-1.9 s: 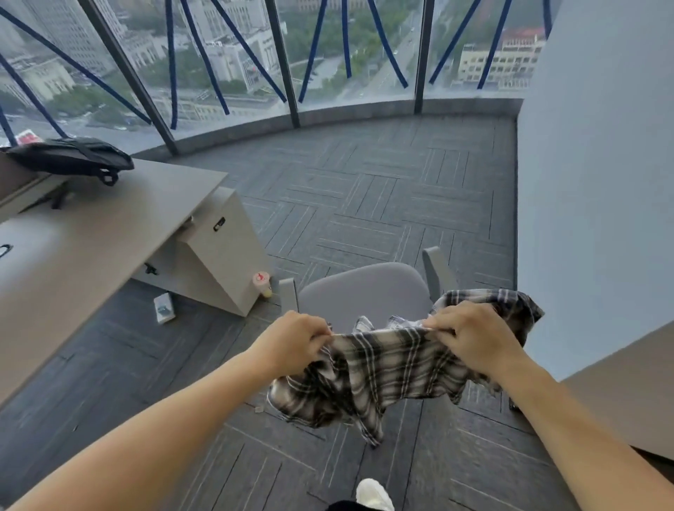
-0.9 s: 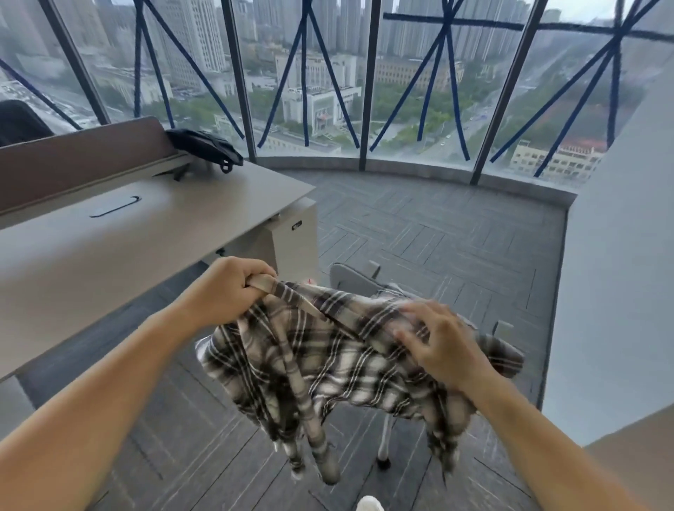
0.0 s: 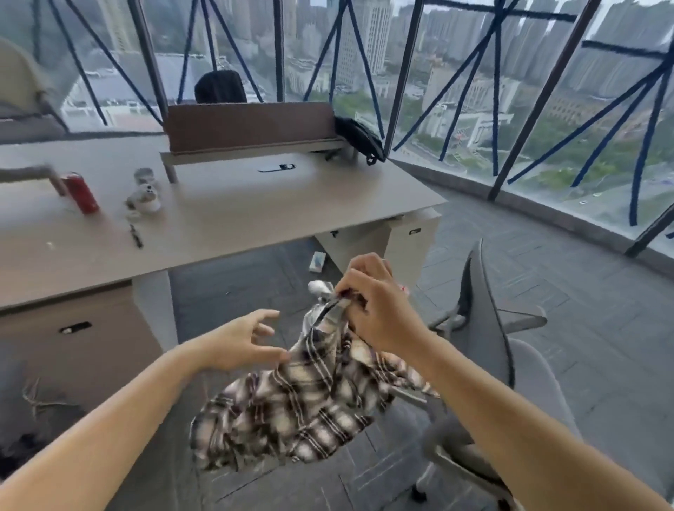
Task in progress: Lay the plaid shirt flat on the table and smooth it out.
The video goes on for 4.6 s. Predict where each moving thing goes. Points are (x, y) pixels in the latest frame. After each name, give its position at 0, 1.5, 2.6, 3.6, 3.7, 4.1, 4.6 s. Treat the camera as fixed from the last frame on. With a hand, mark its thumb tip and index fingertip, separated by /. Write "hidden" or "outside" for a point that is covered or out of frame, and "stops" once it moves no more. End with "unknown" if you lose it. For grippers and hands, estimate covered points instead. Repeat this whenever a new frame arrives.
plaid shirt: (311, 390) (327, 362) (317, 370) (348, 347) (360, 342) (389, 306) (367, 237)
left hand: (290, 356)/(285, 318) (316, 321)/(307, 321) (322, 298)/(334, 286) (339, 366)/(344, 343) (356, 369)/(357, 351) (382, 320)/(366, 303) (321, 230)/(312, 236)
right hand: (346, 303)/(336, 296) (358, 276)/(344, 275) (370, 293)/(358, 299) (385, 248)/(379, 242) (397, 244)/(390, 238) (418, 221)/(418, 224) (400, 172)/(397, 166)

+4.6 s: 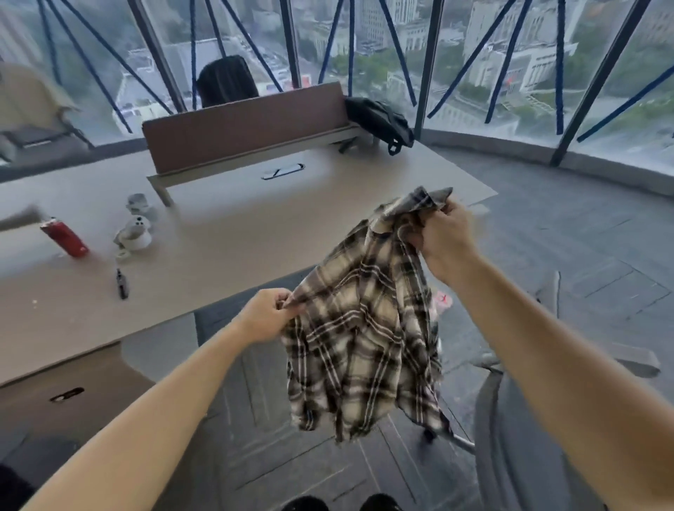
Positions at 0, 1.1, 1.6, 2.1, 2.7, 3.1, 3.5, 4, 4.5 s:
plaid shirt: (366, 321) (277, 171) (266, 217) (268, 218) (250, 201) (260, 207) (252, 200) (261, 204) (259, 205)
left hand: (304, 304)/(290, 317) (252, 183)/(251, 195) (197, 207)/(175, 208) (180, 268)/(179, 265) (156, 242)/(147, 244) (157, 273)/(161, 266) (133, 260)/(142, 243) (147, 276)/(138, 277) (140, 271)/(136, 268)
right hand: (415, 214)/(407, 210) (267, 79)/(263, 75) (252, 186)/(255, 188) (250, 238)/(269, 249) (211, 234)/(211, 226) (240, 244)/(242, 244) (240, 239)/(237, 238) (224, 246)/(222, 245) (229, 252)/(227, 249)

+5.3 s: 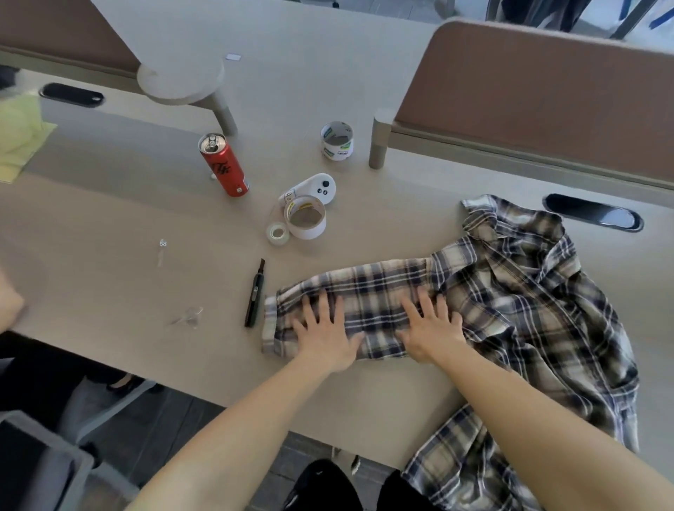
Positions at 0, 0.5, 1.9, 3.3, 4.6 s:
plaid shirt: (532, 332) (535, 334) (530, 362) (552, 368) (535, 356)
left hand: (361, 328)/(336, 295) (404, 317)/(392, 292) (518, 347)/(484, 348) (636, 399)/(588, 364) outside
right hand: (398, 327)/(404, 293) (429, 287)/(430, 269) (651, 377)/(641, 378) outside outside

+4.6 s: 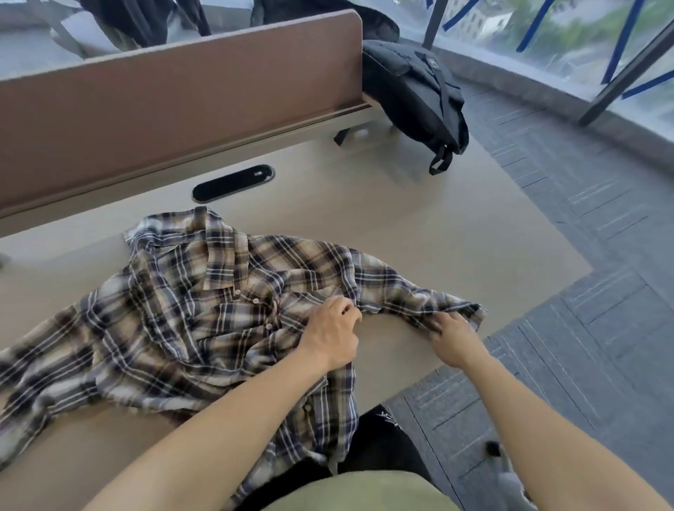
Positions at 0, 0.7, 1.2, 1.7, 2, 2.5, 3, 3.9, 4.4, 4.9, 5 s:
plaid shirt: (226, 337) (276, 303) (306, 284) (288, 287) (275, 289) (280, 286) (281, 285) (298, 282) (290, 298) (286, 311) (287, 314)
left hand: (351, 330)/(357, 317) (365, 267)/(334, 243) (378, 265)/(362, 252) (392, 268)/(375, 251) (375, 280)/(328, 248) (312, 247)/(284, 266) (281, 256)/(271, 250) (326, 269)/(292, 263) (305, 369)/(269, 355) (270, 371)/(272, 349) (279, 374)/(275, 334)
right hand: (434, 332)/(435, 315) (470, 258)/(470, 239) (491, 185)/(486, 183) (459, 255)/(452, 250) (434, 237)/(430, 216) (395, 232)/(386, 223) (391, 242)/(382, 219) (376, 259)/(363, 247) (343, 295)/(335, 284) (302, 404)/(304, 377) (301, 398)/(310, 385)

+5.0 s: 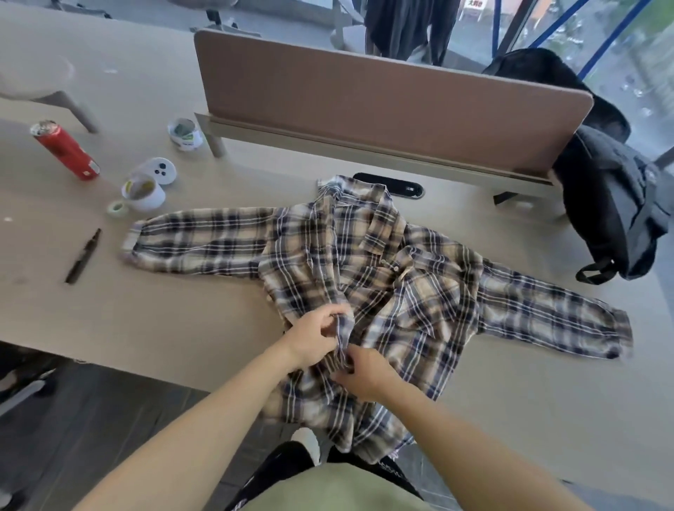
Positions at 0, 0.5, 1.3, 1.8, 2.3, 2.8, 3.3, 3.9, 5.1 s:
plaid shirt: (366, 300) (349, 310) (347, 354) (329, 352) (315, 338) (339, 316) (344, 304) (339, 294) (330, 280)
left hand: (332, 338)/(348, 308) (333, 401)/(311, 345) (159, 429)/(182, 403) (151, 452)/(169, 443) (171, 440)/(186, 441) (238, 307)/(239, 310) (289, 263)/(293, 238) (281, 239)/(273, 217) (309, 249)/(312, 228)
right hand: (332, 371)/(345, 368) (362, 308)/(350, 316) (301, 335)/(299, 342) (302, 402)/(298, 401) (325, 459)/(315, 474) (310, 299)/(314, 288) (340, 257)/(341, 235) (329, 218)/(331, 216) (326, 222)/(339, 207)

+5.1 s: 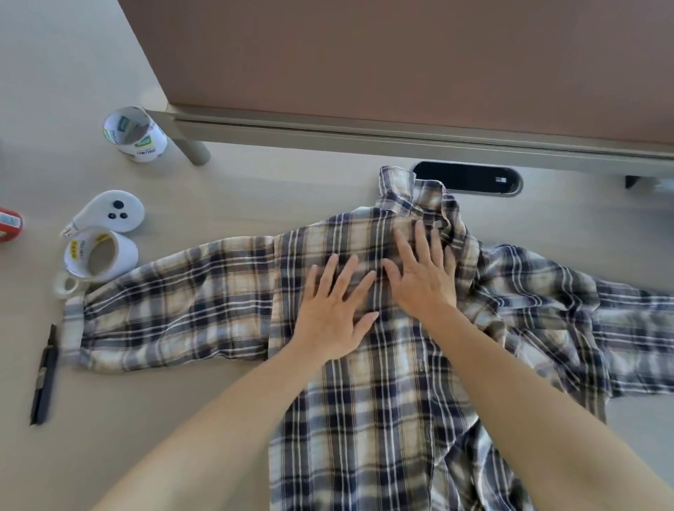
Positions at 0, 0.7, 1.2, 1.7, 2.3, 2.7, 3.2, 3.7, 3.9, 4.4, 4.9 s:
plaid shirt: (416, 358) (432, 376) (460, 386) (452, 376) (435, 360) (431, 362) (435, 381) (442, 401) (450, 410) (464, 423) (474, 431)
left hand: (376, 311)/(369, 270) (450, 330)/(444, 295) (527, 270)/(520, 280) (482, 185)/(487, 200) (454, 192)/(455, 178) (456, 272)/(419, 250) (479, 414)/(457, 422) outside/(457, 445) outside/(425, 469) outside/(420, 502) outside
right hand: (389, 259)/(402, 229) (464, 315)/(480, 301) (530, 283)/(519, 290) (489, 293)/(484, 280) (501, 325)/(497, 297) (499, 346)/(497, 313) (560, 438)/(575, 441) (640, 498)/(628, 491) outside outside outside

